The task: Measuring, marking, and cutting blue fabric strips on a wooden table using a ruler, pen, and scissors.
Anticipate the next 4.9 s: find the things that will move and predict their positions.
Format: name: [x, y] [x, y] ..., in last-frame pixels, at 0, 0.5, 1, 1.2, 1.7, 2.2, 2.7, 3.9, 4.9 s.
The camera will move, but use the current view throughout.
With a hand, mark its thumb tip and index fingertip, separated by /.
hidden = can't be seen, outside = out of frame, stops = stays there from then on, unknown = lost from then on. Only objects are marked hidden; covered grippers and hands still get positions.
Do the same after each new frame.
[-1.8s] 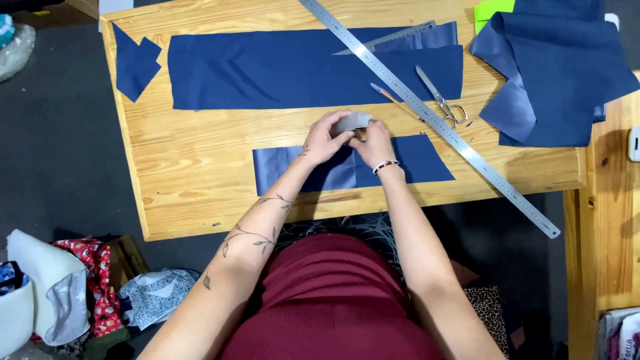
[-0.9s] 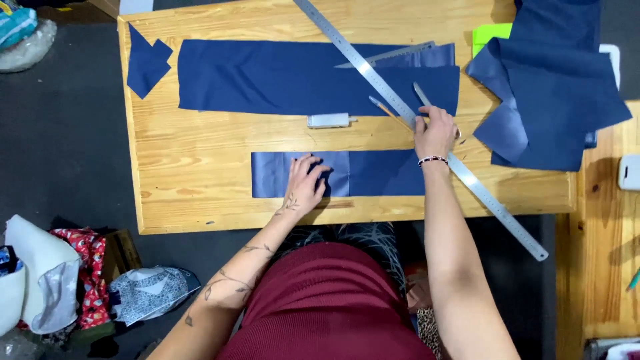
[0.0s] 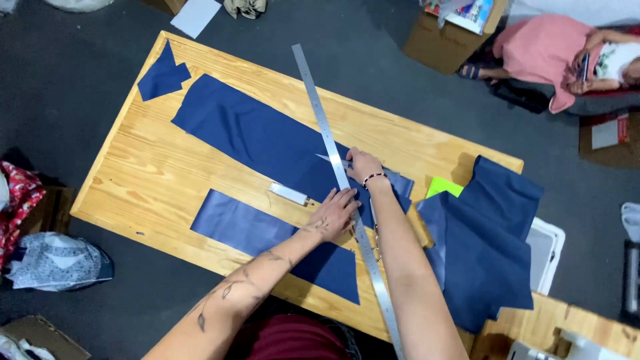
shorter steel ruler: [330, 160] [340, 160] [332, 152] [332, 145] [352, 145] [403, 168] [311, 249] [299, 246] [293, 247]
orange pen with clear cap: [322, 228] [322, 228] [322, 228] [322, 228] [322, 228] [322, 228] [322, 228] [322, 228] [307, 228]
left hand: [352, 224]/[358, 205] [346, 211]/[346, 183] [347, 210]/[346, 182] [347, 211]/[346, 182] [351, 215]/[347, 183] [356, 212]/[347, 187] [292, 231]/[290, 240] [237, 217]/[219, 206] [236, 218]/[219, 207]
right hand: [347, 169]/[350, 159] [351, 160]/[359, 154] [345, 160]/[347, 143] [356, 151]/[363, 143] [402, 152]/[403, 141] [440, 194]/[448, 196] [363, 265]/[371, 268] [355, 259]/[367, 261] [326, 235]/[330, 222]

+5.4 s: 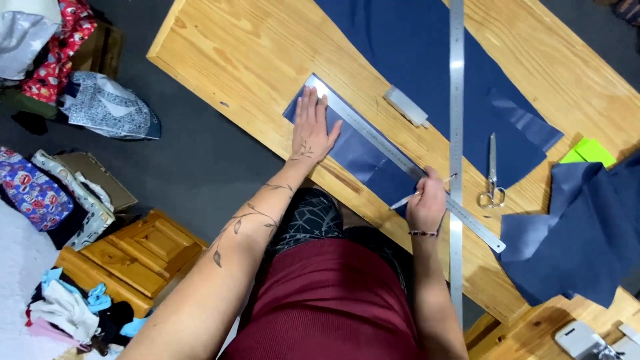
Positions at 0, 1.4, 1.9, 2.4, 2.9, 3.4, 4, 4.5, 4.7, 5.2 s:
shorter steel ruler: [402, 161] [392, 153] [403, 162] [410, 160] [408, 158] [408, 157] [408, 160] stops
orange pen with clear cap: [422, 192] [412, 182] [410, 184] [419, 183] [415, 182] [415, 182] [413, 182] [411, 185] [411, 189] [406, 189]
left hand: [342, 120]/[325, 97] [332, 122]/[316, 89] [337, 134]/[324, 96] stops
right hand: [426, 185]/[421, 188] [414, 169]/[414, 159] [416, 170]/[419, 164] [406, 160]/[411, 170] [396, 159]/[399, 159] [396, 160]/[397, 159] [396, 158]/[395, 162] [396, 164]/[395, 163] [403, 165]/[402, 164] [406, 168]/[416, 159]

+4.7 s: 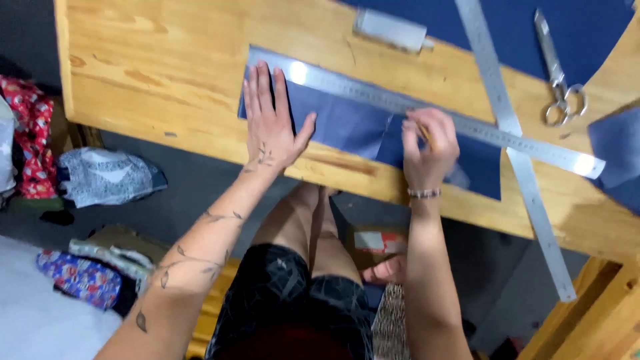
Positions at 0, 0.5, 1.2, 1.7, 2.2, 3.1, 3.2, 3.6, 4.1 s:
shorter steel ruler: [424, 110] [418, 112] [402, 151] [381, 154] [384, 153] [374, 155] [375, 156] [379, 155] [396, 155]
orange pen with clear cap: [436, 148] [430, 149] [422, 187] [406, 180] [410, 177] [401, 182] [401, 183] [421, 204] [418, 185]
left hand: [315, 111]/[278, 68] [315, 112]/[279, 68] [312, 152]/[283, 113] [303, 155]/[274, 120] [303, 154]/[280, 126] [301, 154]/[277, 128] [301, 154]/[276, 127] [304, 154]/[281, 125] [310, 154]/[290, 128]
right hand: [411, 118]/[410, 118] [418, 120]/[428, 101] [407, 148]/[413, 150] [391, 163]/[392, 145] [402, 155]/[399, 143] [388, 160]/[394, 149] [388, 159]/[393, 149] [428, 170]/[411, 167] [379, 163]/[384, 165]

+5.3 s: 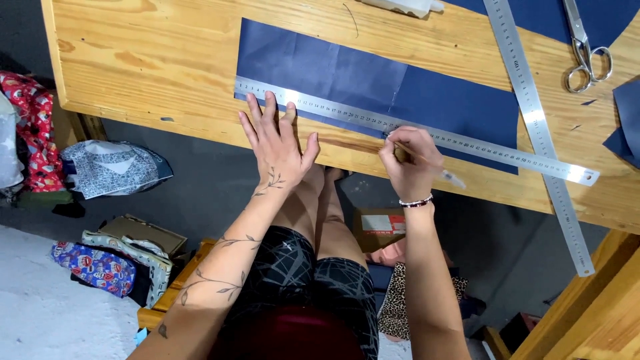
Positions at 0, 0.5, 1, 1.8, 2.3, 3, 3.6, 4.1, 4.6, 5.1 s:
shorter steel ruler: [412, 131] [420, 134] [418, 149] [394, 204] [382, 184] [381, 189] [381, 182] stops
orange pen with clear cap: [425, 162] [426, 169] [426, 185] [375, 258] [357, 232] stops
left hand: [316, 132]/[293, 105] [318, 124]/[300, 96] [328, 125]/[316, 119] [387, 120]/[392, 96] [383, 128]/[400, 88] [385, 142]/[402, 88] [384, 144]/[402, 87] [385, 146]/[403, 84] [384, 144]/[408, 106] [384, 144]/[407, 105]
right hand: [393, 136]/[390, 137] [419, 142]/[427, 127] [417, 153]/[427, 149] [385, 226]/[400, 215] [369, 205]/[385, 195] stops

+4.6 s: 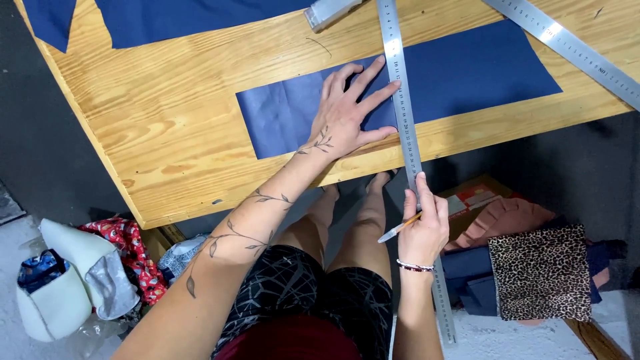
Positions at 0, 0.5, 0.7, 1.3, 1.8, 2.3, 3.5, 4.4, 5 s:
shorter steel ruler: [412, 163] [412, 163] [410, 163] [407, 161] [405, 148] stops
orange pen with clear cap: [408, 222] [408, 222] [408, 221] [404, 213] [458, 181] [408, 81] [408, 79] [406, 78] [441, 76]
left hand: [396, 128]/[398, 83] [397, 128]/[397, 82] [396, 128]/[397, 83] [395, 128]/[395, 82] [396, 114]/[393, 81] [407, 138]/[395, 80] stops
right hand: [410, 192]/[423, 176] [408, 193]/[420, 177] [408, 193]/[420, 176] [398, 193]/[418, 175] [457, 134]/[451, 130] [410, 63]/[393, 54] [412, 64]/[390, 58] [411, 64]/[391, 58] [401, 66]/[401, 66]

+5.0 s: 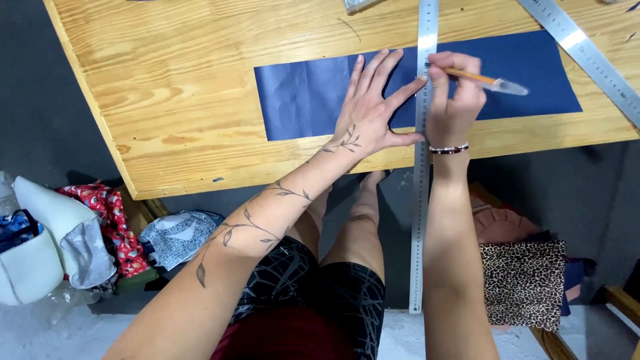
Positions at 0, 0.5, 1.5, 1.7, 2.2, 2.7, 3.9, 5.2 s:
orange pen with clear cap: [477, 78] [445, 77] [433, 75] [435, 68] [443, 65] [444, 76] [456, 106] [445, 100]
left hand: [425, 139]/[426, 77] [424, 138]/[420, 80] [421, 136]/[421, 76] [422, 134]/[420, 79] [427, 138]/[398, 90] [433, 136]/[423, 39] [429, 138]/[420, 43] [419, 118]/[420, 43]
right hand: [437, 62]/[437, 63] [420, 68]/[419, 73] [416, 59]/[412, 68] [418, 68]/[415, 73] [419, 70]/[419, 75] [420, 72]/[418, 77] [425, 97]/[424, 100] [418, 93]/[419, 98]

